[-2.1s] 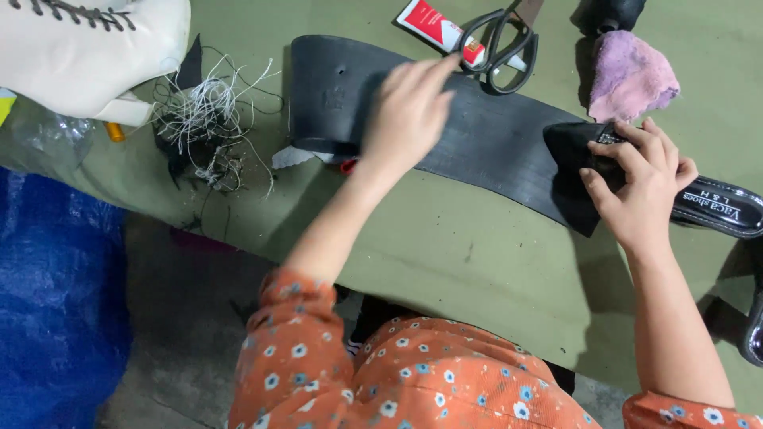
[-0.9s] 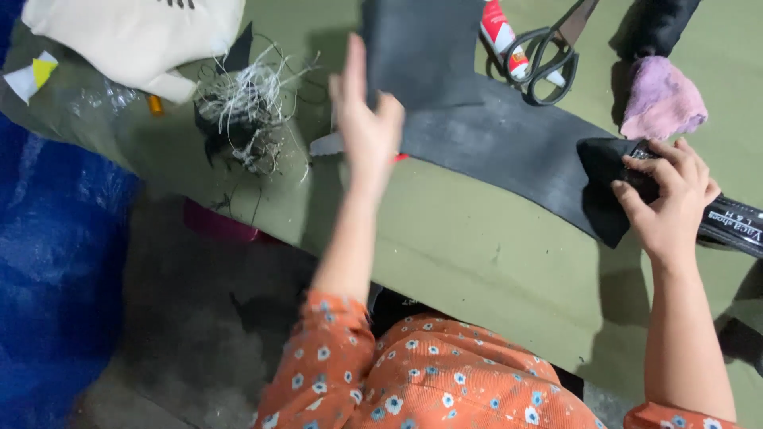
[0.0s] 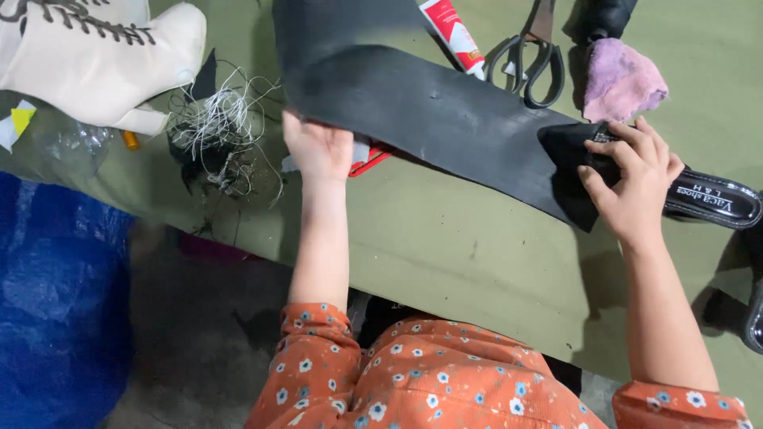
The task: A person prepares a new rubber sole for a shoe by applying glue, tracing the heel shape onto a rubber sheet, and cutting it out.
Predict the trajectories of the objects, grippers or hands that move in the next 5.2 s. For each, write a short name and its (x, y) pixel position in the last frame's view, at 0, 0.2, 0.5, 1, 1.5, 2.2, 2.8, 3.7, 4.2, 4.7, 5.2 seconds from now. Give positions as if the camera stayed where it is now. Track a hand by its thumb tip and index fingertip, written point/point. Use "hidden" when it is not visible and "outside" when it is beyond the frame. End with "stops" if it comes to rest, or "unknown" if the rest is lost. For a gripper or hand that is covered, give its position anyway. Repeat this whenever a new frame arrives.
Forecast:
black rubber sheet strip: (399, 101) (424, 99) (436, 118) stops
wooden-handled awl: hidden hidden hidden (469, 140) (525, 147) (543, 140) stops
left hand: (302, 95)/(317, 70) (372, 131)/(377, 127) (397, 150)/(391, 146) (452, 167)/(460, 135) (511, 180)/(532, 148) (530, 172)/(546, 140) (529, 176)/(544, 144) (521, 176)/(534, 138) (524, 172)/(538, 135) (524, 174)/(540, 137) (524, 174)/(534, 141)
right hand: (583, 171)/(589, 151) (588, 171)/(591, 150) (619, 165)/(607, 141) (607, 168)/(604, 143) (573, 172)/(574, 144) (574, 165)/(571, 140) stops

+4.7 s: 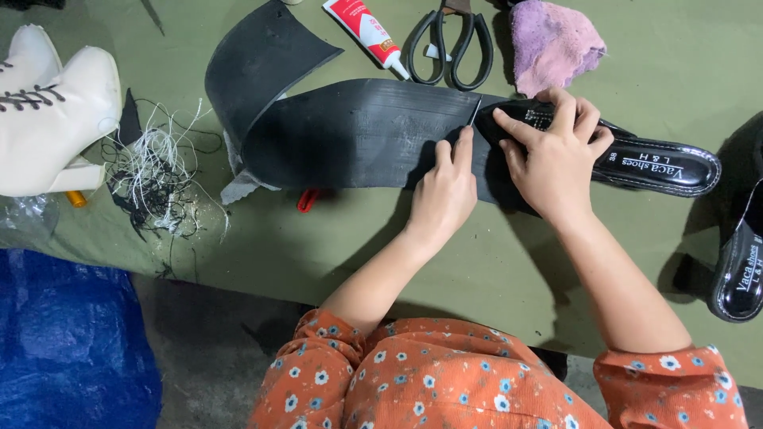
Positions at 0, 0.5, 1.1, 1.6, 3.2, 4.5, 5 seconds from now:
wooden-handled awl: (469, 127) (470, 127) (460, 151) (466, 130) (184, 386) hidden hidden
left hand: (459, 168)/(467, 127) (462, 167)/(465, 130) (453, 193)/(457, 153) (458, 166)/(464, 133) (318, 212)/(308, 202) unknown

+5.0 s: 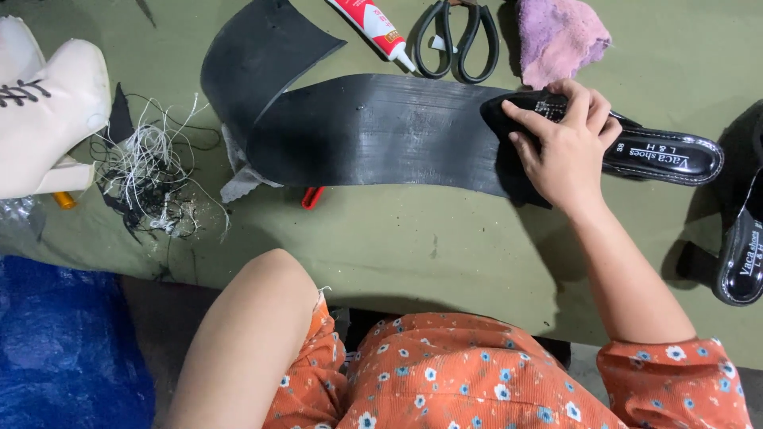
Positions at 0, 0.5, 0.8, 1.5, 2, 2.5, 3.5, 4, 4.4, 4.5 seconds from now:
black pointed mule shoe: (612, 143) (619, 149) (618, 147) (619, 141) (618, 138) (618, 141) (617, 148) (609, 140) (711, 75) (725, 66)
wooden-handled awl: hidden hidden (431, 158) (468, 124) (476, 131) (475, 149) (455, 176) (423, 160) (410, 164) (407, 153)
right hand: (514, 134)/(509, 108) (514, 139)/(510, 114) (515, 137)/(511, 112) (516, 132)/(511, 107) (517, 131)/(512, 107) (518, 133)/(511, 109) (546, 146)/(539, 114) (606, 187)/(638, 96) unknown

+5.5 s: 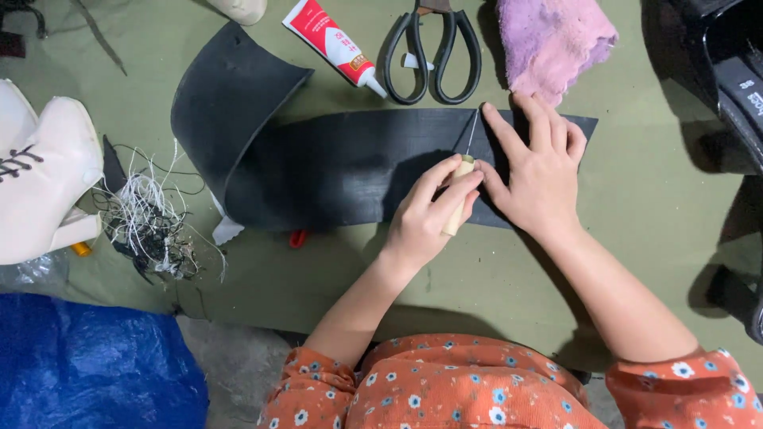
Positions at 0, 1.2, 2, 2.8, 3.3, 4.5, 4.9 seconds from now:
wooden-handled awl: (465, 167) (457, 167) (465, 178) (449, 212) (465, 163) (467, 167) (465, 188)
left hand: (471, 189)/(477, 174) (464, 186)/(470, 175) (478, 198)/(481, 187) (458, 225)/(464, 215) (477, 182)/(478, 170) (480, 185)/(481, 174) (475, 205)/(480, 197)
right hand: (478, 156)/(488, 107) (493, 144)/(487, 105) stops

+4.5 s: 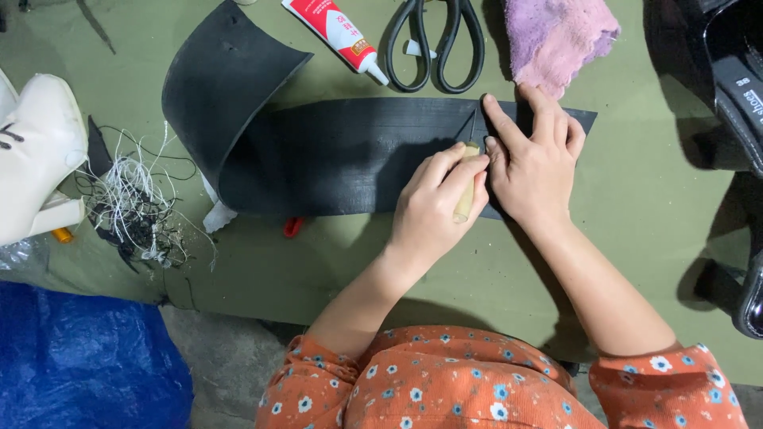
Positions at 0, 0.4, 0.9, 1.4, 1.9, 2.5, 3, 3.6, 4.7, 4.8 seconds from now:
wooden-handled awl: (470, 155) (467, 176) (465, 197) (459, 231) (453, 262) (442, 196) (461, 164) (469, 157) (455, 252) (454, 256)
left hand: (482, 173)/(483, 162) (476, 193)/(482, 185) (473, 214)/(480, 206) (467, 246)/(472, 243) (460, 279)/(468, 275) (448, 214)/(451, 203) (469, 185)/(473, 171) (476, 178)/(480, 164) (464, 270)/(470, 262) (463, 275)/(469, 266)
right hand: (492, 137)/(487, 101) (493, 134)/(487, 99) (492, 135)/(487, 100) (495, 138)/(487, 104) (499, 143)/(490, 111) (661, 152)/(647, 140) (495, 142)/(491, 113) stops

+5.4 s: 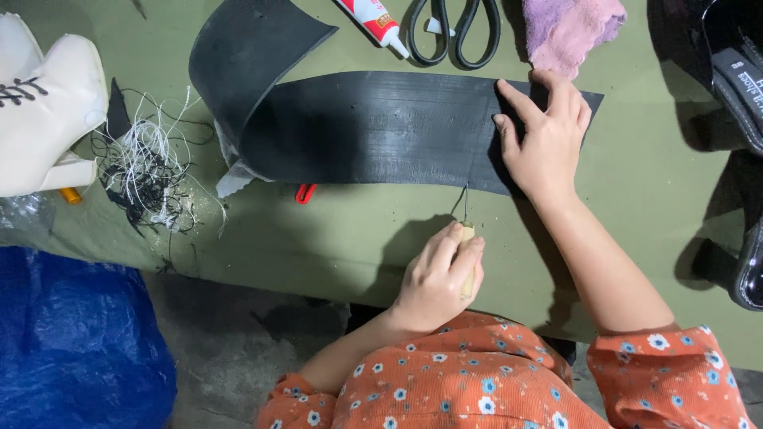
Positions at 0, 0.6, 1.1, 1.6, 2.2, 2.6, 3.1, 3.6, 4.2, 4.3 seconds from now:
wooden-handled awl: (466, 231) (456, 219) (476, 131) (483, 124) (482, 156) (472, 189) (458, 224) (426, 268) (211, 164) (229, 168)
left hand: (470, 251)/(478, 241) (459, 240)/(465, 229) (480, 156)/(486, 141) (488, 146)/(495, 133) (486, 175)/(494, 164) (478, 207)/(484, 200) (463, 241)/(469, 235) (427, 284)/(432, 281) (236, 174)/(224, 157) (246, 173)/(232, 152)
right hand: (501, 113)/(501, 84) (663, 84)/(664, 56) (574, 102)/(558, 88) (521, 106)/(508, 76) (520, 105)/(506, 76) (519, 106)/(505, 78) (518, 108)/(503, 80) (514, 111)/(502, 88) (610, 271)/(601, 257) (605, 271)/(594, 256)

